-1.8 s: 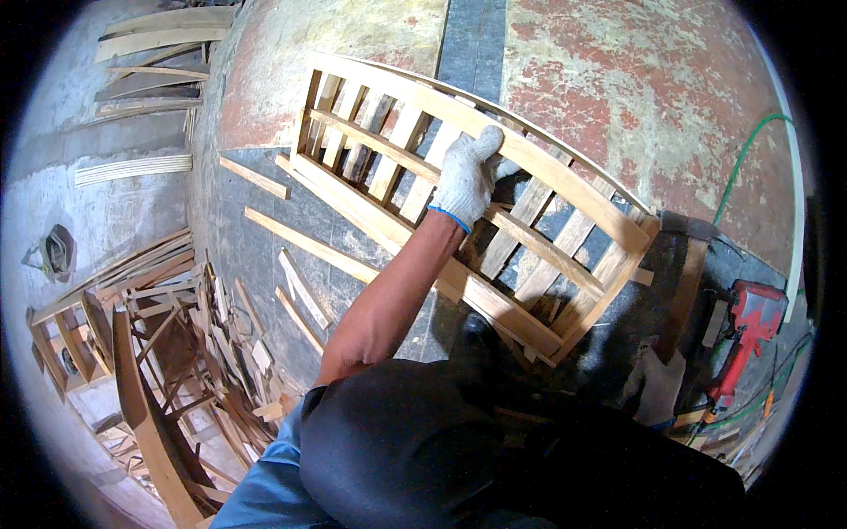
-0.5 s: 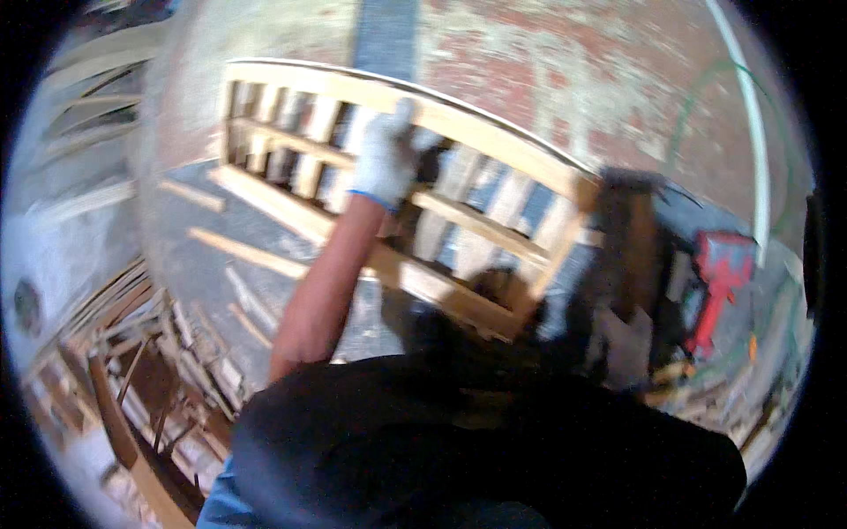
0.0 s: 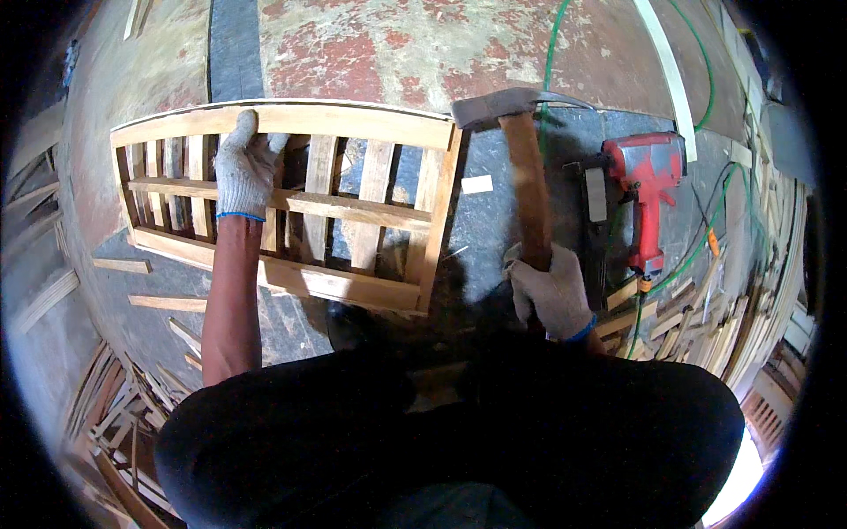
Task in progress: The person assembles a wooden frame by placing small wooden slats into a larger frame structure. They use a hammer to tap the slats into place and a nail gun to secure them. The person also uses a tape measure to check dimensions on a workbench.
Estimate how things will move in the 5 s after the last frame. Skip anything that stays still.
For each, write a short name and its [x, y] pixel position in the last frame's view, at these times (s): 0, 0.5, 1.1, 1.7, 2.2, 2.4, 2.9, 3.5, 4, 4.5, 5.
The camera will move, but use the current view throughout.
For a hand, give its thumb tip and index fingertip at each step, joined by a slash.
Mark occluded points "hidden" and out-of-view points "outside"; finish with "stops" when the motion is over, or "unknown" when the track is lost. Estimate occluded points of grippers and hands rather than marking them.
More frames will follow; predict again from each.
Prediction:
curved slatted wooden frame: [285, 201] [284, 201] [282, 200] [270, 129] [268, 130] [265, 130] [262, 135] [263, 137] [247, 146] [256, 137] [263, 135]
claw hammer with wooden handle: [527, 185] [519, 192] [517, 187] [563, 35] [481, 38] [462, 39] [447, 53] [449, 60] [492, 68] [487, 75] [470, 62]
left hand: [244, 112]/[254, 111] [244, 110]/[258, 105] [353, 125]/[361, 90] [288, 40]/[295, 25] [286, 46]/[297, 25] [286, 46]/[296, 25] [290, 47]/[302, 27] [300, 42]/[301, 25] [309, 41]/[311, 32] [301, 38]/[308, 18] [305, 37]/[304, 20]
right hand: [509, 261]/[510, 268] [497, 263]/[503, 272] [495, 259]/[500, 269] [519, 140]/[520, 151] [452, 118]/[455, 134] [448, 115]/[454, 133] [441, 126]/[449, 139] [459, 132]/[475, 134] [500, 122]/[503, 133] [486, 128]/[489, 137] [477, 129]/[484, 132]

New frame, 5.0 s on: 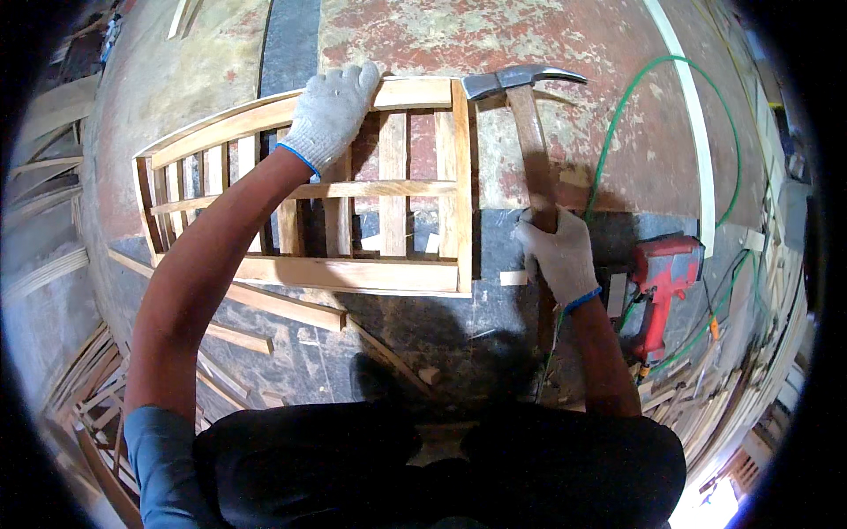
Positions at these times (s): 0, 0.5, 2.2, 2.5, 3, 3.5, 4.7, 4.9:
curved slatted wooden frame: [311, 192] [295, 199] [276, 224] [283, 225] [294, 226] [304, 225] stops
claw hammer with wooden handle: [536, 179] [531, 218] stops
left hand: [365, 93]/[366, 74] [376, 98]/[374, 88] [259, 134]/[278, 128] [256, 135]/[278, 125] [253, 134]/[275, 131] [257, 125]/[269, 126] [256, 123]/[265, 124] [254, 126]/[267, 131]
right hand: [523, 227]/[528, 227] [498, 160]/[516, 114] [454, 161]/[468, 138] [450, 162]/[465, 140] [438, 167]/[456, 134] [455, 171]/[473, 126] [432, 168]/[460, 137] [432, 168]/[458, 139]

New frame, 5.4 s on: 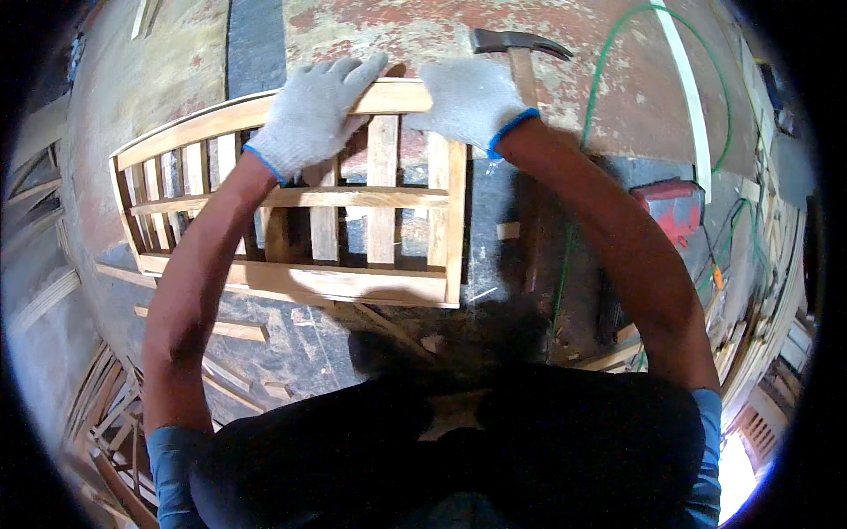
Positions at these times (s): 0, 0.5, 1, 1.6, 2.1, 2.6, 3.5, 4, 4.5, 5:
curved slatted wooden frame: [288, 198] [292, 196] [286, 196] [287, 201] [292, 199] [296, 199] [299, 233] stops
claw hammer with wooden handle: [531, 159] [531, 159] [550, 152] [532, 163] [541, 170] [577, 116] stops
red pneumatic nail gun: [662, 227] [662, 227] [662, 227] [662, 227] [662, 227] [662, 227] [646, 257] [581, 258] stops
left hand: [361, 110]/[383, 51] [359, 111]/[382, 55] [382, 113]/[385, 53] [385, 114]/[386, 56] [384, 114]/[385, 58] [379, 116]/[379, 62] [385, 171]/[395, 114] [374, 166]/[391, 115] [368, 165]/[388, 114] [364, 161]/[386, 116]
right hand: [412, 120]/[436, 92] [516, 189]/[545, 169] [533, 181]/[539, 188] [558, 213]/[572, 200] [560, 216]/[574, 208] [616, 139]/[626, 134] [645, 256]/[646, 254] [590, 255]/[585, 272] [588, 242]/[585, 267] [583, 248]/[570, 253]

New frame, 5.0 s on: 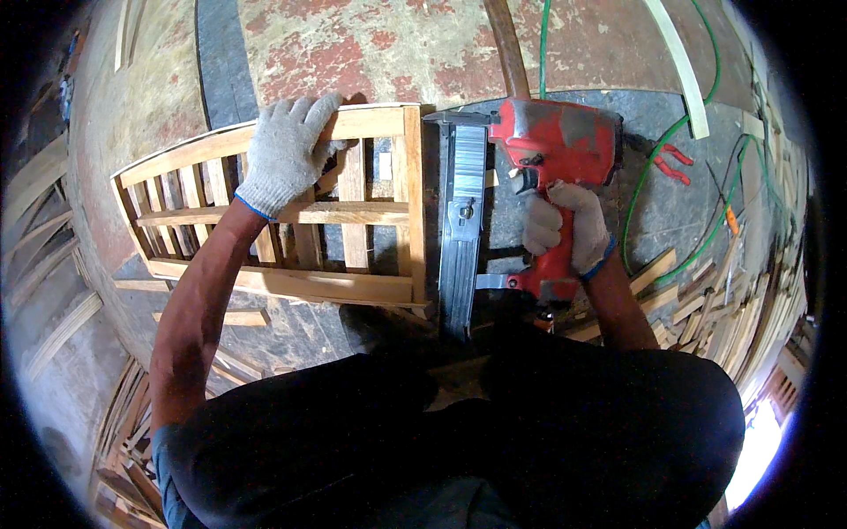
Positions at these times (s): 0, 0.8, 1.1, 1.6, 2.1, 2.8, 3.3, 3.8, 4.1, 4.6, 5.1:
curved slatted wooden frame: [274, 213] [276, 212] [276, 207] [274, 194] [264, 142] [273, 157] [285, 188] [282, 180] [294, 132] [257, 97] [248, 89]
red pneumatic nail gun: [529, 188] [533, 191] [538, 200] [555, 223] [590, 229] [623, 186] [645, 178] stops
left hand: [326, 139]/[335, 93] [329, 141]/[335, 91] [331, 134]/[336, 84] [339, 301]/[337, 254] [323, 260]/[308, 193] [351, 260]/[325, 234] [333, 285]/[341, 260] [345, 287]/[347, 260] [341, 260]/[341, 237] [217, 171]/[222, 155] [312, 88]/[280, 91]
right hand: [557, 188]/[544, 196] [559, 185]/[545, 197] [558, 191]/[549, 196] [579, 206]/[565, 202] [615, 217]/[598, 221] [649, 174]/[636, 190] [577, 138]/[593, 110] [413, 106]/[420, 60] [463, 92]/[483, 68] [385, 303]/[393, 287] [421, 240]/[423, 245]

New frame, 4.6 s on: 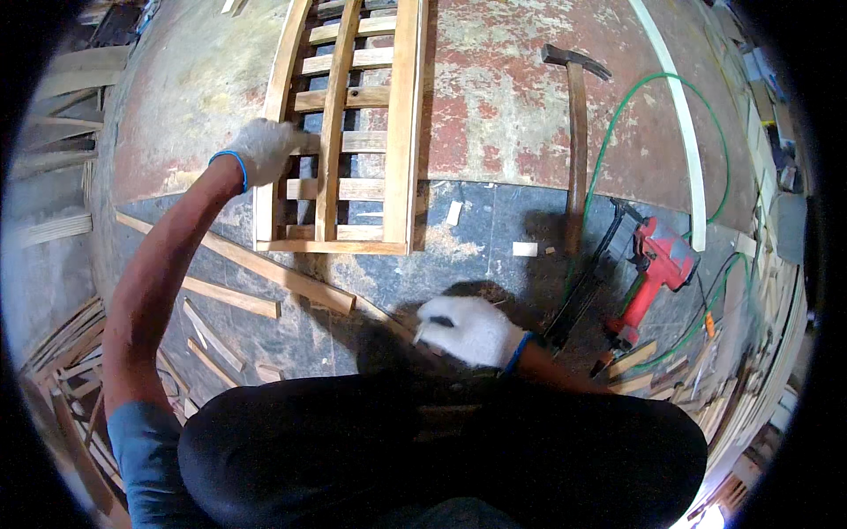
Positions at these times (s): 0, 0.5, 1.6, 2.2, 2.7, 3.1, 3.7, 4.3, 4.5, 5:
curved slatted wooden frame: [337, 106] [338, 94] [339, 172] [351, 186] [361, 185] [392, 238] [348, 164] stops
claw hammer with wooden handle: [578, 143] [578, 143] [578, 143] [578, 143] [578, 143] [578, 143] [578, 132] [599, 125] [639, 108] [581, 135]
left hand: [294, 153]/[303, 142] [415, 122]/[381, 111] [495, 126]/[481, 132] [501, 163]/[479, 163] [465, 234]/[456, 171] [374, 241]/[391, 203] [393, 95]/[382, 78] [405, 129]/[385, 93] [416, 132]/[390, 93] [415, 128]/[392, 96]
right hand: [424, 326]/[428, 316] [466, 281]/[464, 287] [526, 94]/[522, 91] [501, 125]/[497, 115] [531, 157]/[519, 141] [607, 217]/[586, 194] [563, 154]/[579, 154] [582, 147]/[589, 155] [620, 108]/[623, 117] [686, 16]/[652, 30]

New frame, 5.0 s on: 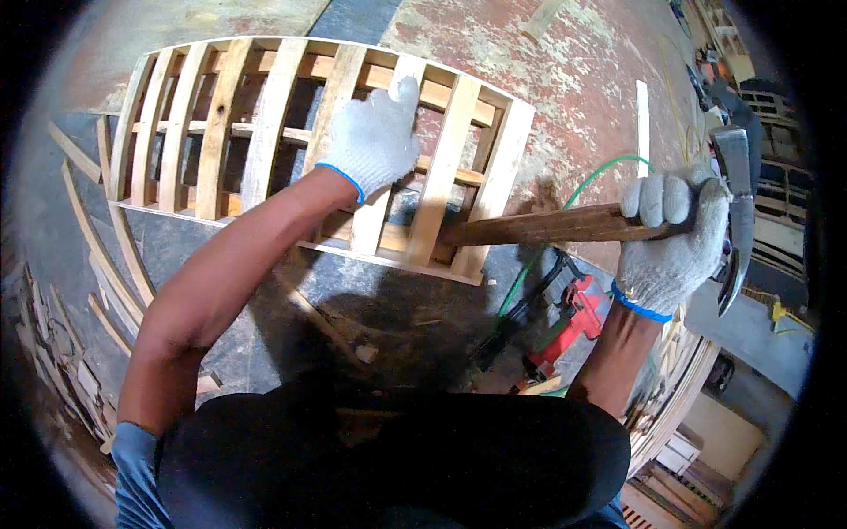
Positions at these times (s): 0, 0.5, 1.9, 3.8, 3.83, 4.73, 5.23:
curved slatted wooden frame: [318, 143] [318, 143] [318, 143] [318, 143] [318, 143] [392, 89] [380, 221]
claw hammer with wooden handle: [602, 222] [647, 192] [596, 62] [624, 239] [618, 244] [553, 290] [553, 290]
left hand: [408, 130]/[399, 88] [465, 55]/[442, 41] [460, 79]/[440, 78] [387, 57]/[374, 42] [377, 64]/[363, 51] [346, 123]/[320, 123] [329, 305]/[330, 286]
right hand: [730, 189]/[704, 185] [784, 249]/[765, 224] [677, 35]/[663, 77] [618, 223]/[624, 232] [609, 230]/[618, 237] [623, 166]/[579, 155] [593, 258]/[596, 230]

